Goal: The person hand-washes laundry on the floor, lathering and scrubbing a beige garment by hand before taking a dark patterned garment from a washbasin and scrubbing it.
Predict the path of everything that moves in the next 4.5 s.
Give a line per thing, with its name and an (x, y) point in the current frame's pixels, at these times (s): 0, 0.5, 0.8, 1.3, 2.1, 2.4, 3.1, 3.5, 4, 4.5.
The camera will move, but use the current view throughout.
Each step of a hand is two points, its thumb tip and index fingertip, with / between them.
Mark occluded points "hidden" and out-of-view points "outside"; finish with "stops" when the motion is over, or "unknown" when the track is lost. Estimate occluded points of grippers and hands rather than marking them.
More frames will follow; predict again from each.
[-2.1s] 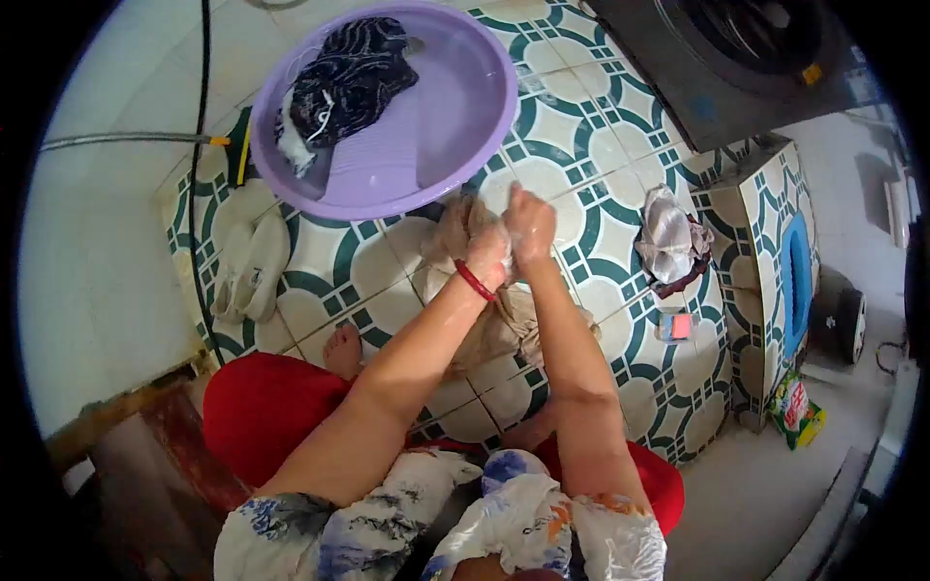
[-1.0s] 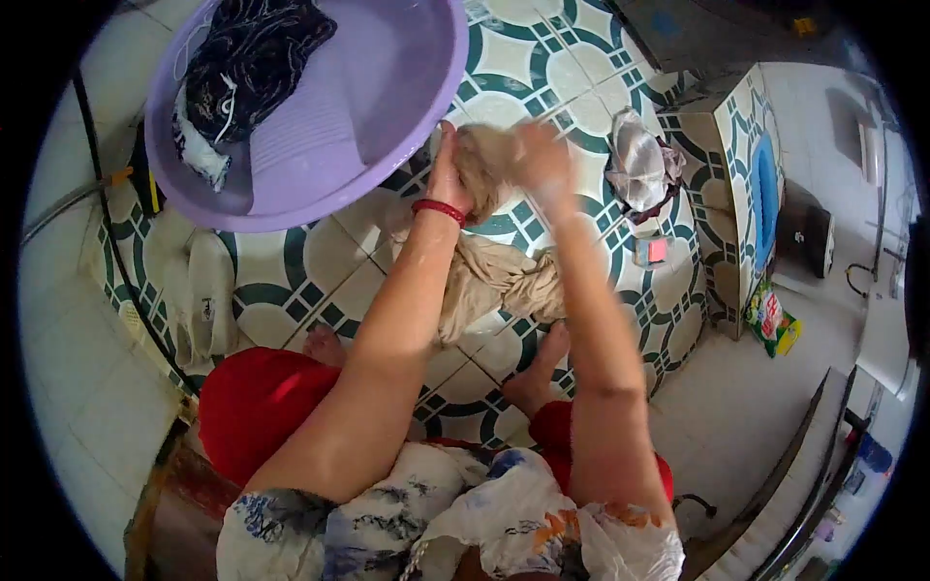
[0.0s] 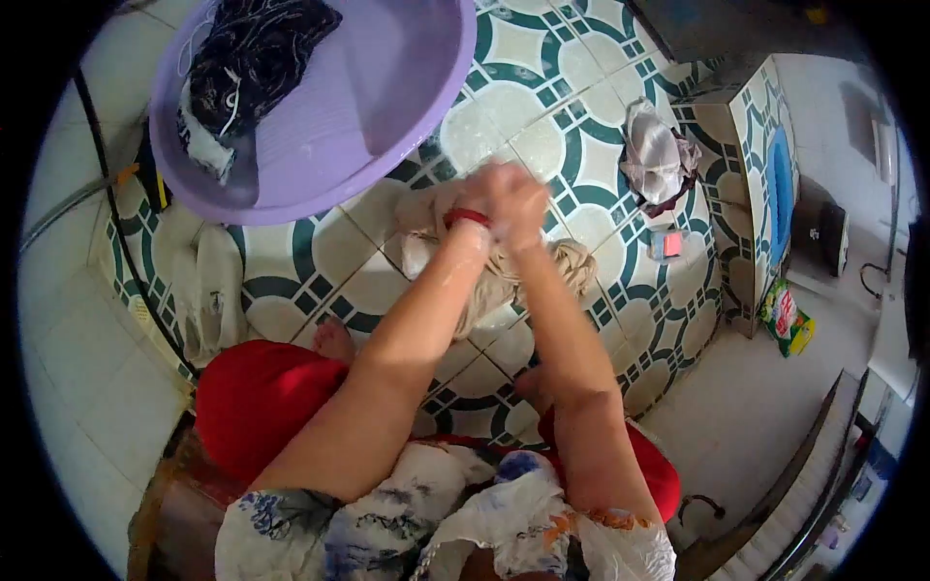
beige garment: (491, 261) (504, 258) (488, 273) (500, 272) (512, 275) (484, 261) (485, 241) (490, 231) (485, 239) (498, 245)
left hand: (489, 167)/(507, 169) (541, 188)/(531, 194) (473, 146)/(504, 168) (505, 190)/(511, 198) (481, 186)/(485, 177) (432, 166)/(426, 172) (379, 180)/(341, 173) (454, 190)/(459, 161) (395, 189)/(374, 165) (451, 255)/(444, 242)
right hand: (513, 154)/(517, 168) (632, 140)/(621, 135) (504, 186)/(518, 183) (507, 177)/(513, 190) (477, 188)/(493, 185) (536, 153)/(526, 168) (617, 263)/(617, 244) (584, 264)/(580, 237) (618, 217)/(614, 213) (602, 220)/(593, 199)

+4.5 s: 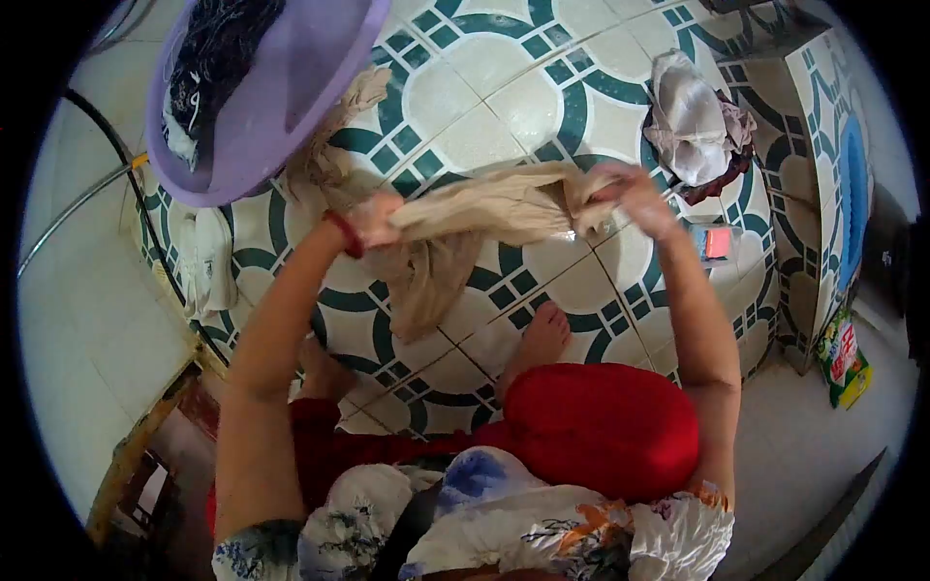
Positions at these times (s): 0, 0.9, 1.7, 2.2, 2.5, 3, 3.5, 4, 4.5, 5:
beige garment: (450, 225) (439, 213) (428, 158) (429, 171) (418, 182) (439, 163) (424, 175) (417, 171) (459, 153) (431, 162)
left hand: (400, 235)/(398, 220) (339, 239)/(346, 229) (415, 286)/(413, 265) (364, 370)/(364, 364) (392, 362)/(402, 343) (451, 252)/(459, 208) (451, 273)/(464, 226) stops
right hand: (597, 198)/(590, 169) (598, 149)/(587, 132) (553, 114)/(552, 97) (565, 156)/(554, 145) (604, 112)/(614, 85) (607, 81)/(604, 70) (498, 102)/(502, 99) (499, 103)/(503, 100) (729, 180)/(735, 183) (711, 240)/(720, 233)

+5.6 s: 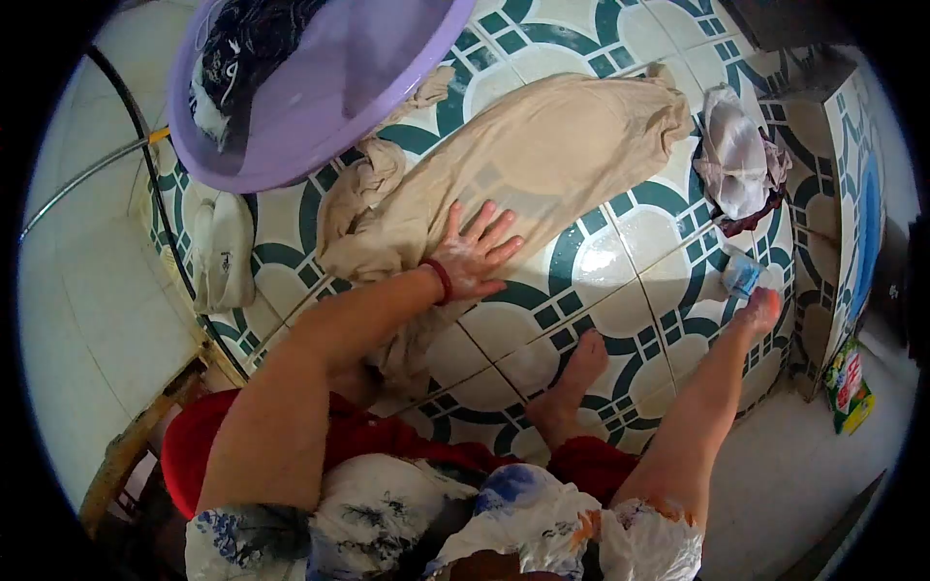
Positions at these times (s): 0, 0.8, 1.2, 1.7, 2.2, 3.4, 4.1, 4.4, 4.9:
beige garment: (487, 182) (445, 216) (446, 224) (442, 213) (469, 203) (468, 208) (490, 180) (489, 193) (468, 194)
pink soap bar: (769, 302) hidden hidden hidden hidden (744, 269) stops
left hand: (500, 287)/(518, 239) (320, 308)/(355, 276) (316, 277)/(347, 262) (318, 270)/(349, 258) (380, 334)/(383, 313) (347, 287)/(354, 286) (473, 224)/(477, 201) (444, 282)/(463, 261) (516, 295)/(542, 256)
right hand: (765, 282)/(765, 278) (587, 127)/(591, 116) (451, 216)/(445, 208) (608, 129)/(615, 106) (682, 219)/(689, 205) (406, 344)/(406, 317) (521, 216)/(520, 204) (665, 119)/(690, 116) (529, 122)/(533, 121)

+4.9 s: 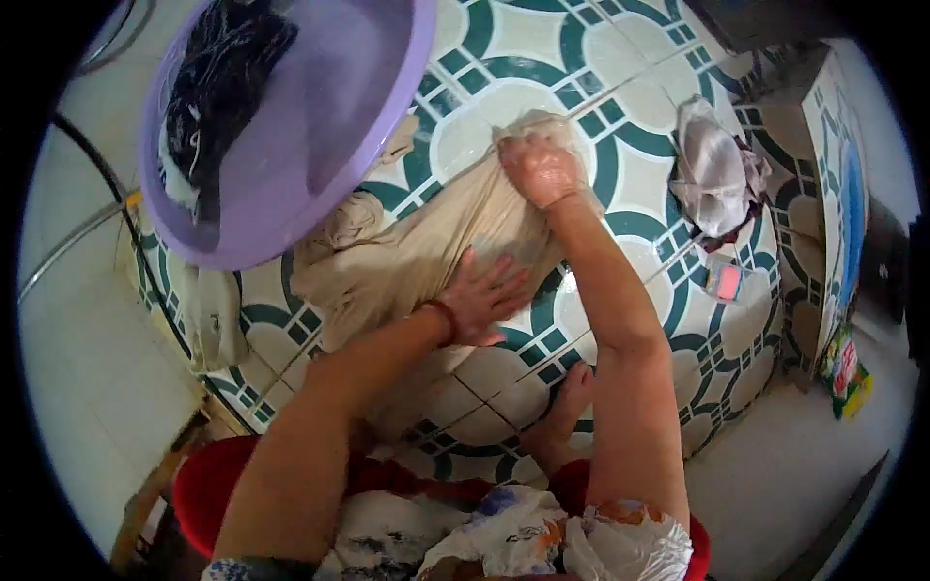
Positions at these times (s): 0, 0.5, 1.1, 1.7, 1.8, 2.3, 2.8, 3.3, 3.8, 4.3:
beige garment: (443, 247) (455, 238) (444, 241) (424, 264) (431, 261) (427, 259) (435, 253) (433, 255) (448, 252) (424, 257)
left hand: (499, 341)/(522, 300) (513, 337)/(535, 293) (509, 337)/(531, 297) (509, 334)/(529, 296) (511, 334)/(531, 295) (512, 334)/(535, 291) (476, 370)/(501, 334) (479, 365)/(505, 335) (455, 367)/(484, 336) (443, 370)/(472, 339)
right hand: (497, 168)/(503, 165) (521, 185)/(524, 177) (537, 173)/(539, 171) (475, 219)/(469, 209) (501, 188)/(498, 182) (522, 164)/(528, 162) (547, 185)/(561, 164) (548, 173)/(562, 158) (521, 190)/(526, 179) (487, 198)/(490, 190)

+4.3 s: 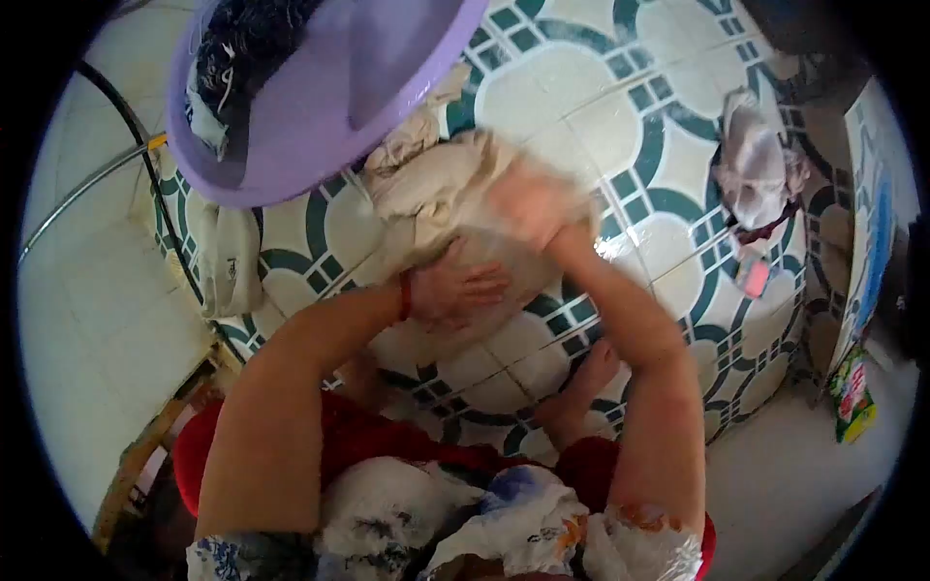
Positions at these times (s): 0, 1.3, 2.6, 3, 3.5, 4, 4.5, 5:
beige garment: (458, 211) (487, 199) (490, 218) (496, 232) (458, 222) (447, 228) (484, 219) (450, 233)
left hand: (467, 329)/(500, 299) (468, 310)/(493, 280) (417, 265)/(445, 238) (507, 237)/(514, 226) (488, 170)/(517, 166) (499, 190)/(509, 193) (470, 161)/(505, 160) (475, 187)/(499, 185)
right hand: (529, 157)/(531, 151) (612, 131)/(623, 129) (605, 151)/(609, 144) (587, 157)/(604, 130) (487, 160)/(505, 165) (509, 157)/(518, 168) (551, 138)/(553, 141) (468, 191)/(484, 195)

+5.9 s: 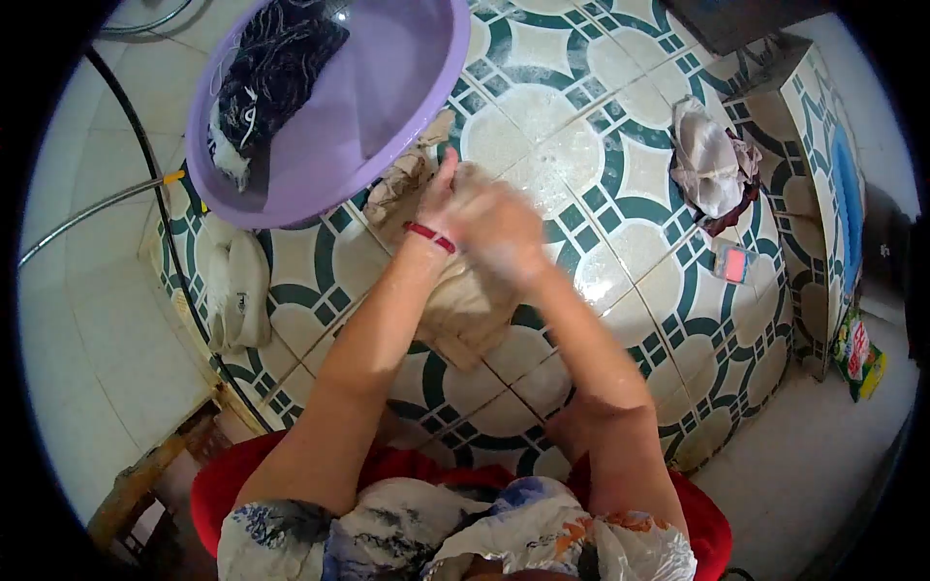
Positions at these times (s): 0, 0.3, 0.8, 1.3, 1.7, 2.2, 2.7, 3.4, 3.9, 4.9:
beige garment: (462, 269) (469, 261) (486, 258) (467, 255) (475, 265) (478, 245) (467, 268) (477, 260) (469, 262) (509, 245)
left hand: (462, 163)/(488, 164) (469, 203)/(479, 202) (502, 200)/(519, 200) (466, 192)/(483, 194) (488, 213)/(495, 186) (455, 157)/(469, 151) (486, 200)/(495, 201) (475, 177)/(478, 173) (462, 183)/(469, 189) (520, 206)/(548, 214)
right hand: (493, 181)/(502, 171) (461, 196)/(477, 202) (550, 127)/(558, 137) (471, 177)/(475, 183) (510, 149)/(522, 164) (534, 173)/(540, 151) (481, 169)/(492, 189) (536, 168)/(519, 174) (445, 221)/(451, 214) (601, 84)/(600, 78)

